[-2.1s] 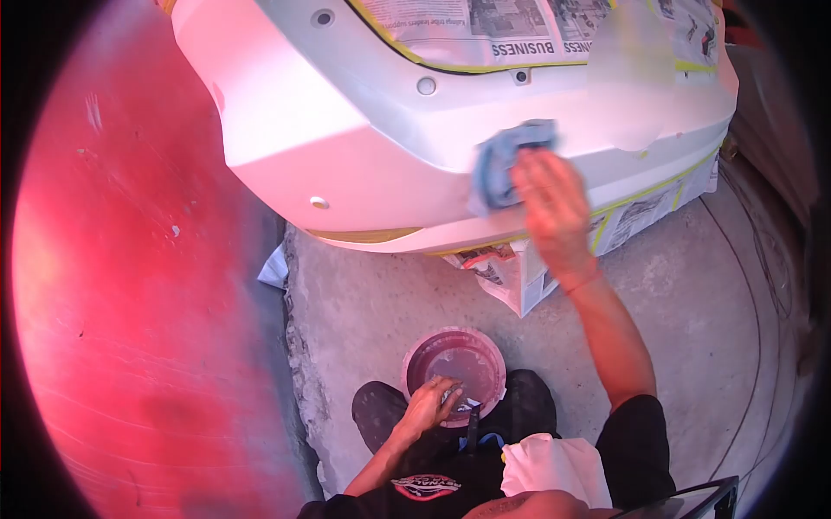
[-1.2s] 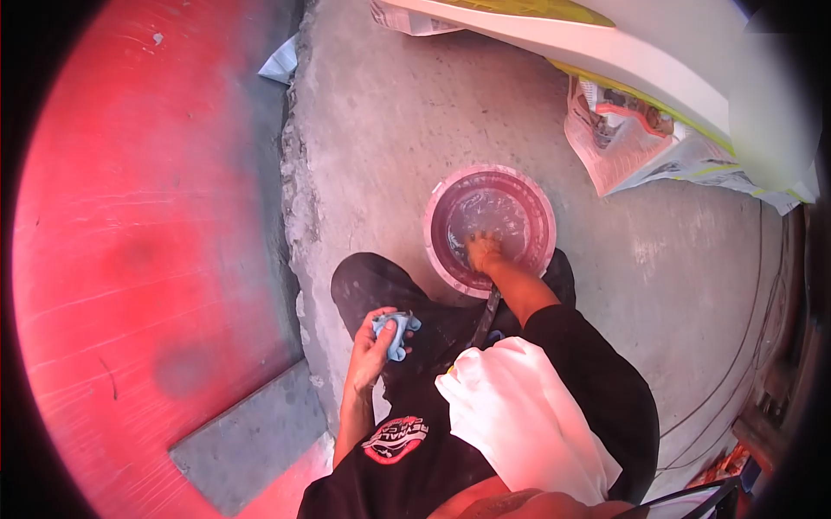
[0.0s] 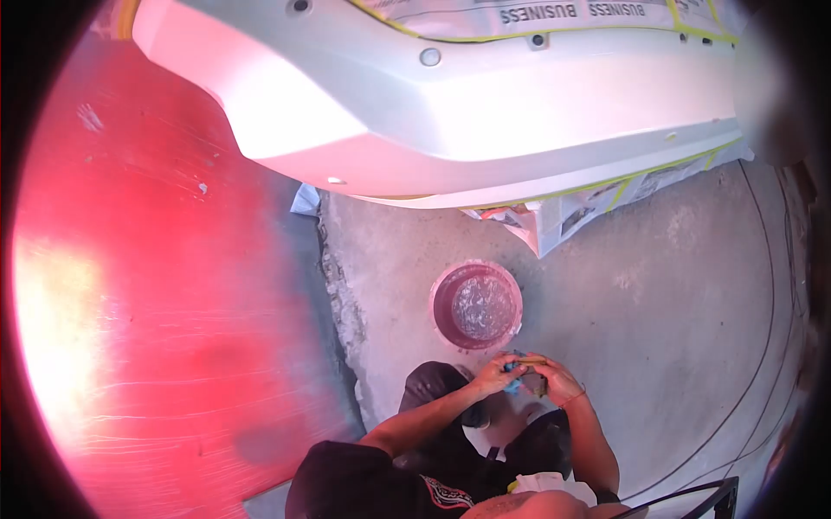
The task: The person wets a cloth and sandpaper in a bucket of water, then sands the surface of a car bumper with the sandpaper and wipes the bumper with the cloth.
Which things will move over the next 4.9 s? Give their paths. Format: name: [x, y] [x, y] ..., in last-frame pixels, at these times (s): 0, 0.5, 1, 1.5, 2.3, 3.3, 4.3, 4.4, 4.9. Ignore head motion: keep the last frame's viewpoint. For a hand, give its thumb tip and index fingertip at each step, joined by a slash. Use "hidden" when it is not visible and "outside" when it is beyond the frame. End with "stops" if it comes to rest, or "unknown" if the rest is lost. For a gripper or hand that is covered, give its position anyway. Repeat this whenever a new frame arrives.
blue cloth: [512, 379] [541, 451] [438, 399] [378, 336] [344, 322] [353, 337] [559, 94] [539, 118] [268, 136]
folded sandpaper: [534, 375] [668, 485] outside [611, 474] [468, 180] [450, 167] [541, 363] [535, 383] [488, 245]
left hand: [523, 365]/[522, 359] [566, 455]/[559, 441] [445, 408]/[444, 391] [390, 335]/[383, 330] [355, 320]/[352, 315] [361, 339]/[360, 328] [519, 127]/[555, 89] [505, 149]/[533, 117] [234, 143]/[254, 129]
right hand: [533, 369]/[526, 357] [660, 490]/[663, 467] [618, 518]/[627, 510] [439, 489]/[444, 496] [440, 200]/[473, 151] [440, 186]/[457, 146] [539, 354]/[533, 350] [532, 371]/[530, 364] [472, 243]/[514, 227]

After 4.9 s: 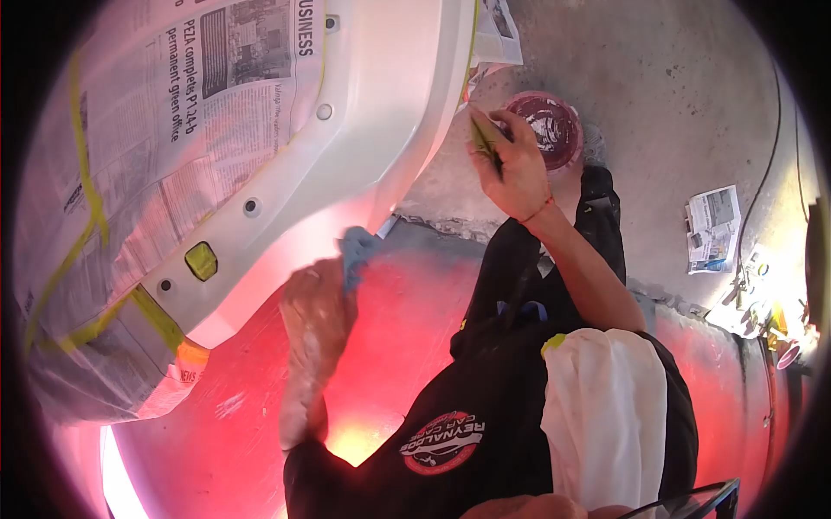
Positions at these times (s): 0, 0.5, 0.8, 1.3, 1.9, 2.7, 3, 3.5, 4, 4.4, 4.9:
blue cloth: [356, 253] [459, 309] [460, 300] [470, 291] [474, 287] [340, 198] [384, 119] [374, 77] [518, 243] [530, 264] [520, 265]
folded sandpaper: [487, 135] [423, 146] [426, 113] [387, 97] [411, 196] [581, 212] [644, 232] [639, 159] [411, 103] [328, 154] [338, 126]
left hand: [350, 276]/[348, 261] [452, 315]/[446, 312] [454, 306]/[448, 305] [467, 299]/[459, 300] [473, 296]/[464, 298] [362, 222]/[340, 200] [424, 128]/[385, 103] [414, 72]/[359, 65] [507, 254]/[501, 241] [522, 273]/[522, 270] [509, 272]/[508, 268]
right hand: [481, 145]/[482, 111] [426, 167]/[406, 139] [427, 138]/[411, 117] [381, 140]/[373, 124] [427, 195]/[382, 186] [575, 215]/[579, 203] [631, 232]/[633, 221] [633, 155]/[627, 156] [420, 115]/[395, 96] [345, 157]/[317, 158] [348, 124]/[341, 114]

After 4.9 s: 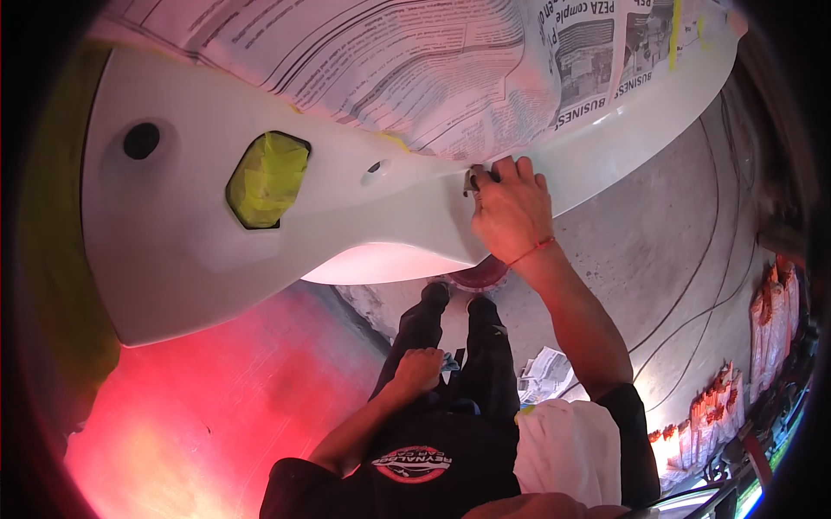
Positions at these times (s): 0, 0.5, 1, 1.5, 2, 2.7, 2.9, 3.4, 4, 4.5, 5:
blue cloth: [449, 363] [459, 356] [428, 185] [489, 169] [520, 309] [562, 281] [556, 355] [520, 339] [452, 197] [376, 225] [325, 223]
folded sandpaper: [476, 179] [518, 234] [631, 260] [643, 265] [582, 222] [594, 222] [468, 232] [488, 243] [614, 275] [624, 271] [623, 279]
left hand: [437, 365]/[436, 361] [456, 360]/[454, 349] [420, 214]/[416, 184] [495, 194]/[461, 176] [535, 332]/[526, 300] [555, 299]/[552, 288] [547, 349]/[542, 348] [516, 363]/[500, 345] [512, 228]/[452, 198] [397, 268]/[376, 215] [377, 284]/[332, 240]
right hand: [493, 193]/[489, 174] [513, 245]/[505, 223] [623, 260]/[616, 253] [638, 273]/[628, 265] [577, 240]/[561, 223] [586, 238]/[575, 208] [471, 255]/[458, 219] [490, 260]/[477, 228] [612, 290]/[602, 278] [624, 278]/[617, 275] [622, 285]/[610, 273]

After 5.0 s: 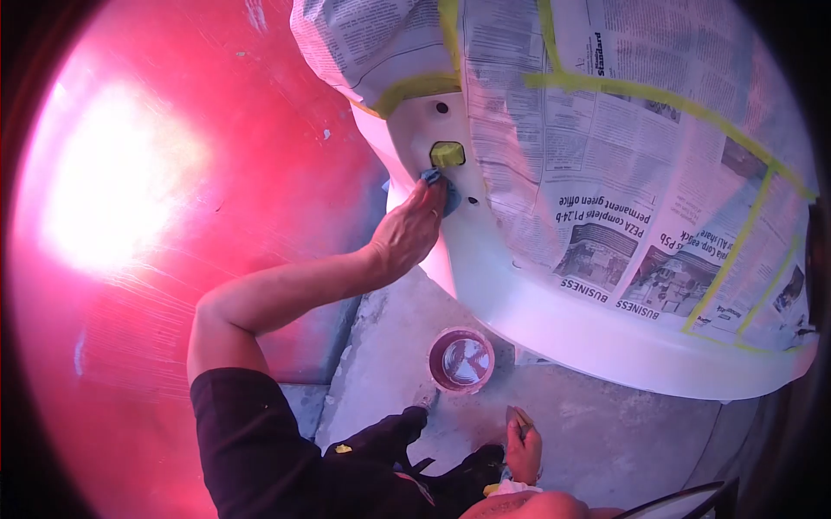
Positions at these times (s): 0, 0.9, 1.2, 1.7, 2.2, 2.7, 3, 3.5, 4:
blue cloth: [440, 191] [361, 385] [352, 370] [365, 374] [382, 391] [365, 409] [374, 410] [374, 399] [362, 395]
folded sandpaper: [518, 423] [416, 248] [439, 141] [431, 123] [433, 169] [418, 171] [420, 145] [439, 133] [418, 153]
left hand: [426, 229]/[434, 198] [351, 379]/[367, 381] [342, 369]/[355, 371] [349, 369]/[365, 369] [369, 390]/[387, 387] [358, 409]/[366, 403] [361, 409]/[374, 403] [362, 398]/[374, 393] [349, 395]/[364, 390]
right hand: [513, 422]/[515, 412] [420, 231]/[430, 218] [423, 149]/[436, 125] [435, 146]/[432, 107] [431, 180]/[431, 157] [427, 147]/[420, 134] [430, 123]/[425, 114] [423, 150]/[432, 136] [430, 137]/[410, 148]

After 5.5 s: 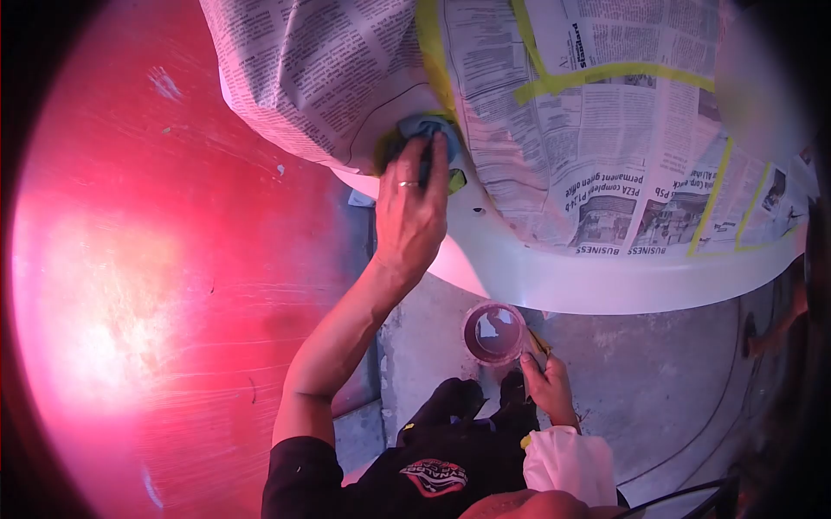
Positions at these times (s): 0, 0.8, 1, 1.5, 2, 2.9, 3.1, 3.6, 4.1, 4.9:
blue cloth: [428, 138] [387, 373] [385, 377] [387, 364] [380, 376] [381, 376] [379, 380] [407, 257] [457, 167] [446, 178]
folded sandpaper: [536, 349] [446, 183] [463, 196] [458, 192] [438, 168] [450, 178] [423, 200] [540, 287] [592, 339] [586, 354]
left hand: [436, 187]/[439, 147] [377, 380]/[395, 380] [376, 379]/[390, 380] [379, 369]/[393, 367] [375, 375]/[390, 373] [370, 377]/[387, 375] [371, 379]/[388, 377] [397, 296]/[399, 279] [460, 197]/[462, 179] [431, 193]/[438, 174]
right hand: [523, 357]/[524, 341] [448, 218]/[452, 163] [465, 224]/[467, 171] [462, 219]/[467, 167] [449, 201]/[452, 151] [436, 193]/[444, 202] [430, 217]/[435, 207] [522, 293]/[533, 278] [580, 345]/[585, 341] [577, 360]/[584, 366]

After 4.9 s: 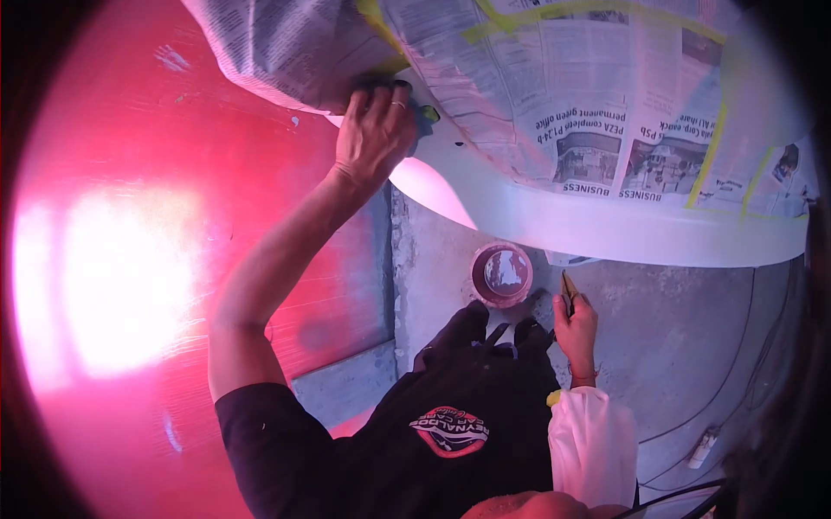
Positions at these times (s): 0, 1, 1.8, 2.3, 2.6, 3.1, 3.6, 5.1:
blue cloth: [413, 114] [445, 154] [445, 153] [535, 200] [644, 217] [527, 210] [585, 222] [743, 247]
folded sandpaper: [569, 292] [550, 317] [558, 325] [550, 369] [552, 370] [607, 344] [605, 299] [767, 323]
left hand: [399, 129]/[405, 111] [450, 171]/[452, 157] [433, 162]/[441, 144] [562, 229]/[547, 199] [653, 251]/[646, 216] [539, 233]/[536, 211] [597, 238]/[585, 212] [740, 277]/[746, 257]
right hand: [558, 296]/[566, 305] [541, 320]/[548, 327] [549, 328]/[554, 326] [540, 366]/[541, 374] [543, 369]/[547, 374] [601, 346]/[605, 349] [603, 303]/[606, 302] [762, 316]/[771, 311]

